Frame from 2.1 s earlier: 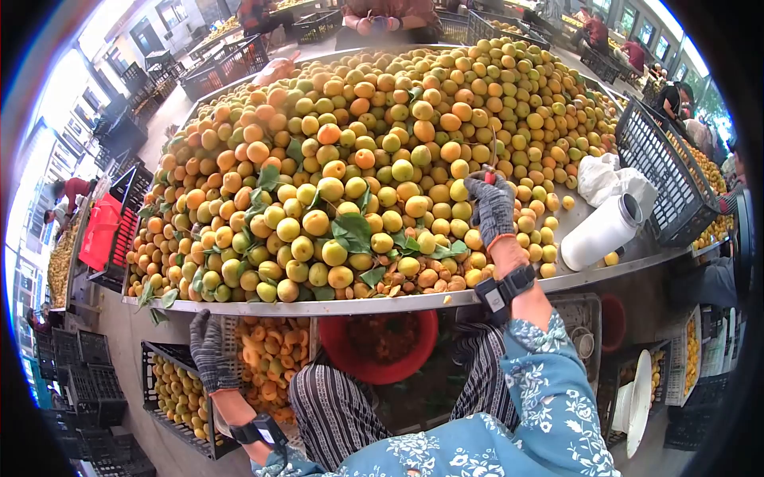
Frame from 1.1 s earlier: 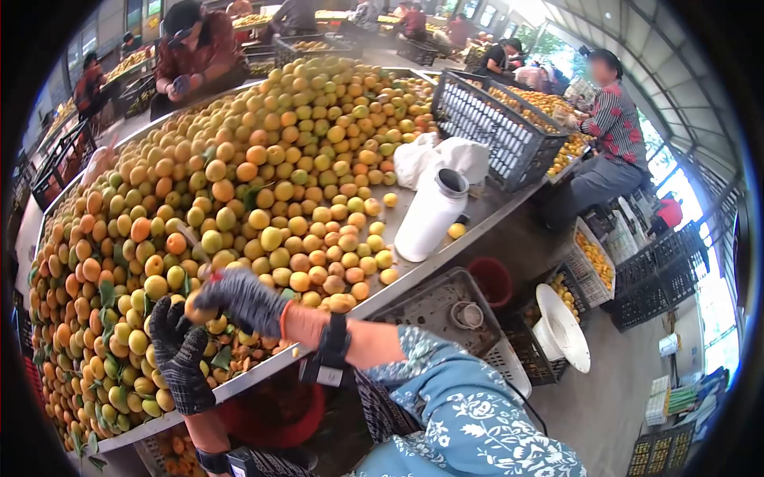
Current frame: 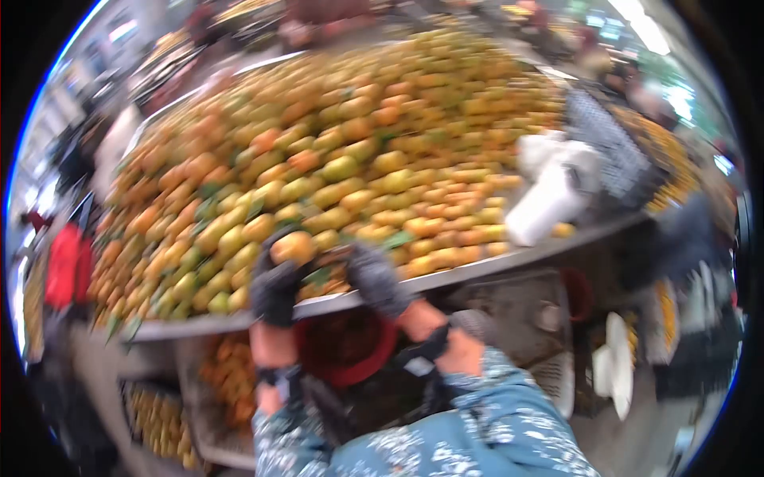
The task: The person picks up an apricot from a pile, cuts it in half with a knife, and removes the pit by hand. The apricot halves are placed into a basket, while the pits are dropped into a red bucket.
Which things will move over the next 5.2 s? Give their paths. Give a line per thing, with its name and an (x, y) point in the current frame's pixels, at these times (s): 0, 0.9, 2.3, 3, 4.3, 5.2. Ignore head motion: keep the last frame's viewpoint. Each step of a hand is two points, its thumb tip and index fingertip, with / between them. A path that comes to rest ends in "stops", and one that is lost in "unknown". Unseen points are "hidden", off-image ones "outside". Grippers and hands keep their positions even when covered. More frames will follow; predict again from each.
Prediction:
curved knife with red handle: (334, 254) (318, 262) (313, 258) (323, 261) (328, 249) hidden
yellow-orange apricot: (292, 249) (278, 248) (297, 250) (304, 245) (292, 247) (308, 244)
left hand: (292, 262)/(290, 229) (286, 261)/(282, 230) (293, 254)/(305, 235) (283, 239)/(296, 227) (281, 241)/(290, 234) (305, 257)/(291, 245)
right hand: (352, 274)/(345, 268) (327, 276)/(324, 274) (324, 267)/(315, 267) (324, 271)/(319, 260) (323, 271)/(321, 254) (333, 275)/(332, 260)

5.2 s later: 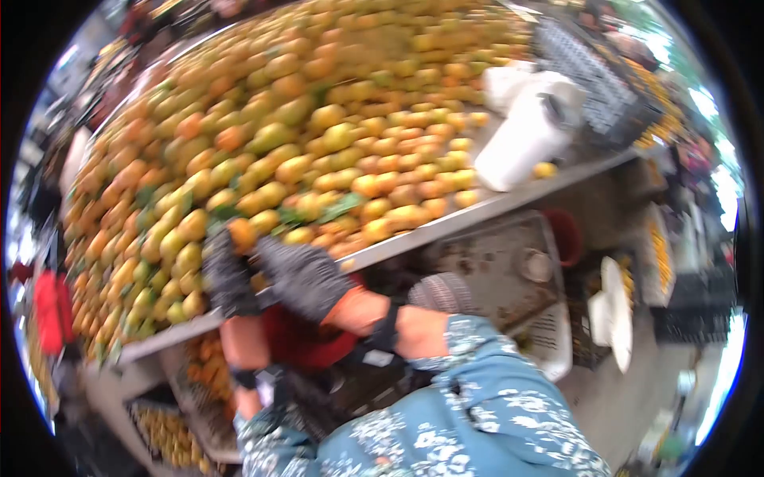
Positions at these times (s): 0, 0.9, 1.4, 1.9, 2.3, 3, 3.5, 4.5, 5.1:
curved knife with red handle: hidden (272, 222) (284, 185) (276, 188) (275, 193) (265, 142) (259, 161) (269, 176) (224, 193)
yellow-orange apricot: (240, 235) (230, 246) (255, 243) (261, 243) (250, 241) (256, 255) (255, 254) (248, 227) (228, 243)
left hand: (239, 251)/(223, 240) (204, 237)/(223, 227) (229, 238)/(247, 221) (264, 248)/(260, 230) (255, 253)/(262, 223) (262, 276)/(268, 234) (272, 273)/(269, 238) (266, 234)/(245, 215) (258, 246)/(231, 225)
right hand: (269, 268)/(265, 250) (261, 260)/(275, 229) (277, 231)/(261, 216) (268, 242)/(258, 215) (263, 237)/(261, 211) (227, 177)/(228, 172) (220, 196)/(228, 193) (258, 189)/(259, 181) (219, 227)/(222, 215)

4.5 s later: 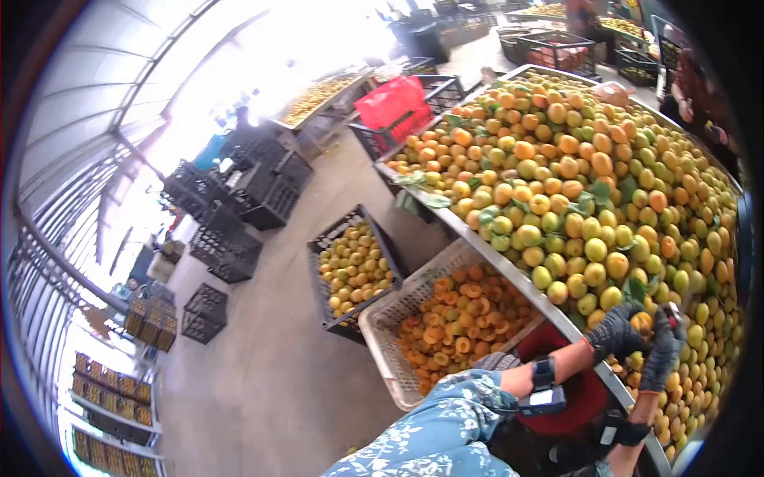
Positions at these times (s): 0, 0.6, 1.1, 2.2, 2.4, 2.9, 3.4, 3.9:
curved knife with red handle: (673, 315) (673, 304) (670, 305) (632, 350) (649, 353) (695, 275) (669, 238) (689, 310)
yellow-orange apricot: (642, 322) (641, 321) (639, 318) (620, 293) (617, 294) (629, 306) (634, 313) (600, 292)
orange apricot: (658, 202) (658, 202) (658, 202) (658, 202) (658, 202) (658, 202) (668, 239) (667, 314)
left hand: (645, 341)/(647, 313) (645, 346)/(646, 312) (643, 343)/(644, 313) (626, 297)/(631, 281) (622, 293)/(628, 281) (636, 305)/(643, 290) (640, 306)/(644, 300) (605, 277)/(611, 272)
right hand: (664, 312)/(666, 307) (656, 314)/(657, 307) (650, 317)/(652, 306) (623, 384)/(625, 373) (640, 370)/(642, 362) (680, 284)/(685, 281) (670, 248)/(675, 232) (670, 327)/(667, 302)

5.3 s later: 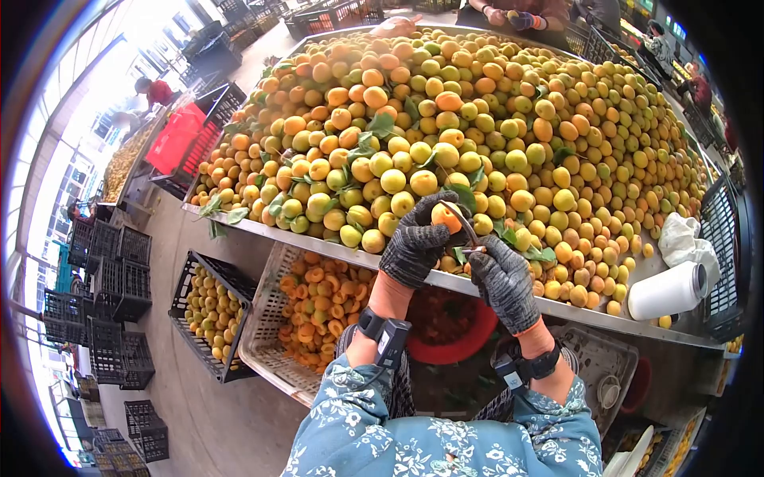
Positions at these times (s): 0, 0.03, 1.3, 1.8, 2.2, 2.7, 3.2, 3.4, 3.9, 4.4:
curved knife with red handle: (470, 236) (469, 235) (470, 221) (472, 234) (471, 236) (471, 232) (510, 221) (525, 212) (548, 207) (571, 206)
orange apricot: (446, 217) (445, 216) (464, 218) (466, 220) (464, 221) (461, 219) (486, 240) (488, 237) (495, 226) (483, 258)
left hand: (444, 229)/(453, 198) (442, 228)/(453, 198) (463, 211)/(472, 208) (455, 211)/(466, 210) (458, 207)/(466, 212) (447, 205)/(457, 209) (478, 226)/(490, 219) (485, 244)/(489, 221) (456, 217)/(476, 219) (478, 235)/(492, 232)
right hand: (477, 253)/(472, 257) (475, 253)/(470, 257) (472, 246)/(474, 233) (470, 248)/(476, 234) (470, 249)/(474, 238) (473, 248)/(469, 242) (484, 255)/(485, 219) (492, 247)/(493, 219) (528, 233)/(511, 211) (547, 214)/(538, 207)

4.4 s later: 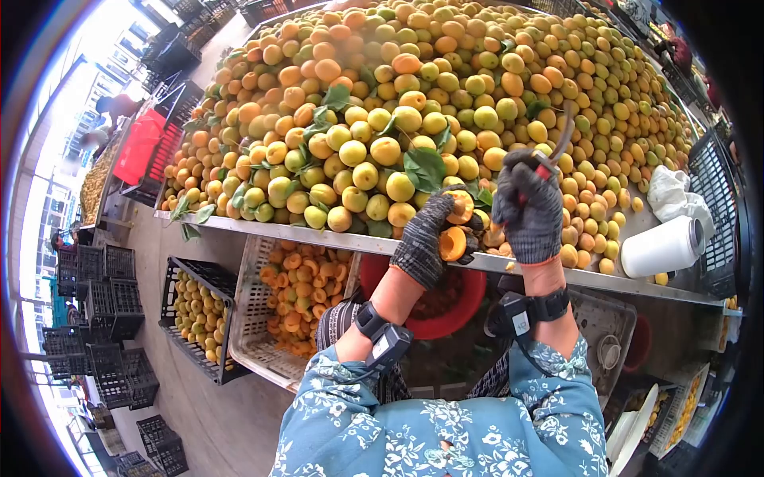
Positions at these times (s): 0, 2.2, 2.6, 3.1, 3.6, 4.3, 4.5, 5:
curved knife with red handle: (549, 159) (448, 199) (412, 267) (473, 189) (499, 175) (459, 184) (447, 191) (439, 191)
orange apricot: (456, 224) (425, 229) (283, 268) hidden hidden hidden hidden hidden
yellow-green apricot: (384, 151) (384, 151) (384, 151) (384, 151) (376, 144) (412, 165) (414, 168) (415, 174)
left hand: (448, 200)/(464, 195) (405, 197)/(413, 195) (264, 250)/(285, 249) (374, 168)/(361, 149) (388, 158)/(366, 123) (422, 176)/(409, 144) (423, 179)/(418, 143) (425, 189)/(430, 155)
right hand: (522, 169)/(511, 163) (446, 207)/(447, 193) (424, 285)/(428, 267) (455, 208)/(458, 200) (481, 190)/(479, 184) (463, 198)/(453, 206) (450, 208)/(444, 212) (440, 214)/(438, 200)

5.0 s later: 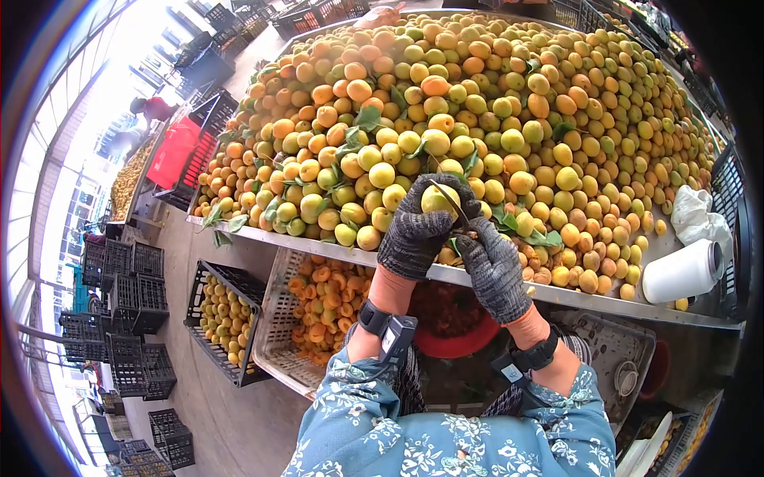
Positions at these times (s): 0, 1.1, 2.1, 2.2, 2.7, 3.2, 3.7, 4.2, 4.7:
curved knife with red handle: (462, 217) (461, 208) (472, 204) (472, 205) (470, 217) (470, 220) (463, 223) (463, 223) (471, 217)
yellow-green apricot: (439, 200) (457, 207) (461, 204) (463, 206) (461, 203) (458, 202) (452, 206) (456, 210) (461, 206)
left hand: (448, 216)/(455, 182) (440, 188)/(473, 188) (455, 194)/(465, 190) (461, 194)/(468, 190) (443, 192)/(458, 187) (446, 184)/(455, 180) (438, 189)/(451, 185) (440, 194)/(453, 189) (448, 190)/(466, 184)
right hand: (462, 239)/(462, 226) (462, 235)/(467, 221) (472, 238)/(469, 221) (468, 239)/(467, 224) (466, 232)/(466, 221) (465, 239)/(471, 222) (462, 240)/(466, 219) (457, 242)/(455, 229) (468, 236)/(474, 217)

